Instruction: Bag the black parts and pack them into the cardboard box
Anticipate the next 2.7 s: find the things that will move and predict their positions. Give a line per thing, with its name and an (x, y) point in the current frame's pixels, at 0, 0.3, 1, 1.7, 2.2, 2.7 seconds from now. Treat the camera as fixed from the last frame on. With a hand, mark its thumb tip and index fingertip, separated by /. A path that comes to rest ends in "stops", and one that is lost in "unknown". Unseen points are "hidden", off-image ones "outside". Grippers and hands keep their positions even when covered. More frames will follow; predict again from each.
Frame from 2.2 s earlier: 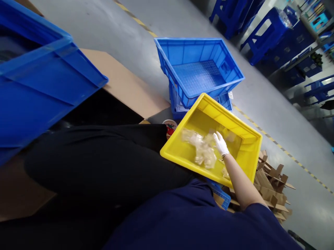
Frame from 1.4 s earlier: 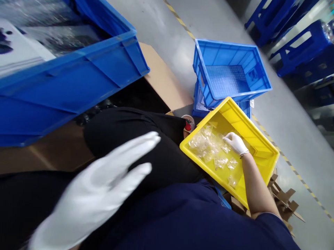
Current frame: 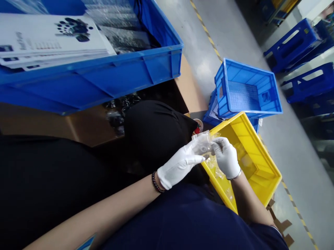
bunch of small clear plastic bags: (201, 144) (193, 143) (208, 158) (198, 158) (194, 152) hidden
left hand: (210, 156)/(211, 135) (198, 141)/(200, 137) (210, 164)/(215, 167) (198, 158)/(202, 158) (194, 148)/(201, 146) unknown
right hand: (209, 145)/(209, 146) (226, 130)/(225, 130) (220, 146)/(227, 147) (225, 136)/(230, 127) (215, 152)/(217, 130) (224, 131)/(225, 130)

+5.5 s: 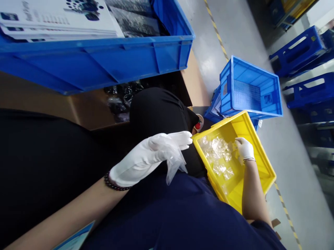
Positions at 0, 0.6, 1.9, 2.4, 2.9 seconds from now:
bunch of small clear plastic bags: hidden (175, 155) (156, 134) (160, 141) (204, 162)
right hand: (234, 143)/(233, 140) (232, 144)/(234, 144) (231, 130)/(231, 133) (229, 132)/(231, 135) (237, 144)/(240, 145)

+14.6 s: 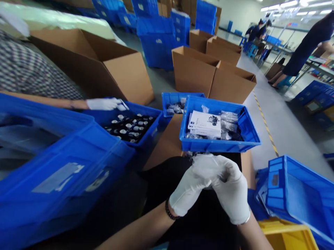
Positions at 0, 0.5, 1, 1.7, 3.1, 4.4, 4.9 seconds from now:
bunch of small clear plastic bags: (207, 167) (209, 211) (212, 227) (196, 227) (214, 217) (219, 204) (212, 190)
small stack of clear bags with rings: hidden hidden hidden (231, 207) (239, 196) (246, 194) (235, 200)
left hand: (210, 179)/(211, 157) (208, 202)/(216, 197) (215, 229)/(218, 209) (188, 210)/(190, 221) (206, 208)/(210, 204) (213, 199)/(220, 196) (209, 193)/(212, 184)
right hand: (211, 175)/(217, 160) (232, 217)/(222, 205) (217, 227)/(228, 235) (238, 200)/(238, 204) (238, 195)/(250, 183) (254, 199)/(251, 199) (241, 204)/(247, 217)

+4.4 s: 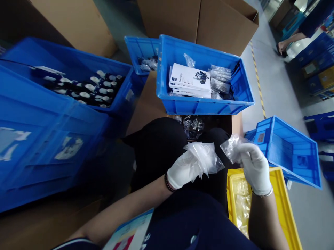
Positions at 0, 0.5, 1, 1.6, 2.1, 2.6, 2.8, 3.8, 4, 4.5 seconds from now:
bunch of small clear plastic bags: (204, 158) (197, 147) (200, 149) (199, 149) (203, 145) (202, 142) (200, 142) (203, 141) (206, 144) (204, 136)
small stack of clear bags with rings: (232, 148) (222, 154) (222, 151) (235, 144) (223, 145) (227, 143) (232, 144) (230, 145) (229, 146) (232, 147)
left hand: (197, 154)/(204, 151) (193, 149)/(196, 141) (197, 147)/(205, 141) (196, 148)/(198, 141) (199, 143)/(205, 141) (198, 141)/(203, 137) (197, 143)/(201, 136) (201, 139)/(214, 133) (204, 138)/(213, 133) (200, 136)/(200, 129)
right hand: (240, 152)/(237, 152) (227, 156)/(232, 166) (219, 160)/(218, 157) (242, 151)/(238, 150) (219, 154)/(220, 158) (222, 152)/(225, 152) (235, 146)/(240, 153) (228, 150)/(230, 155) (224, 153)/(226, 156) (236, 150)/(239, 155)

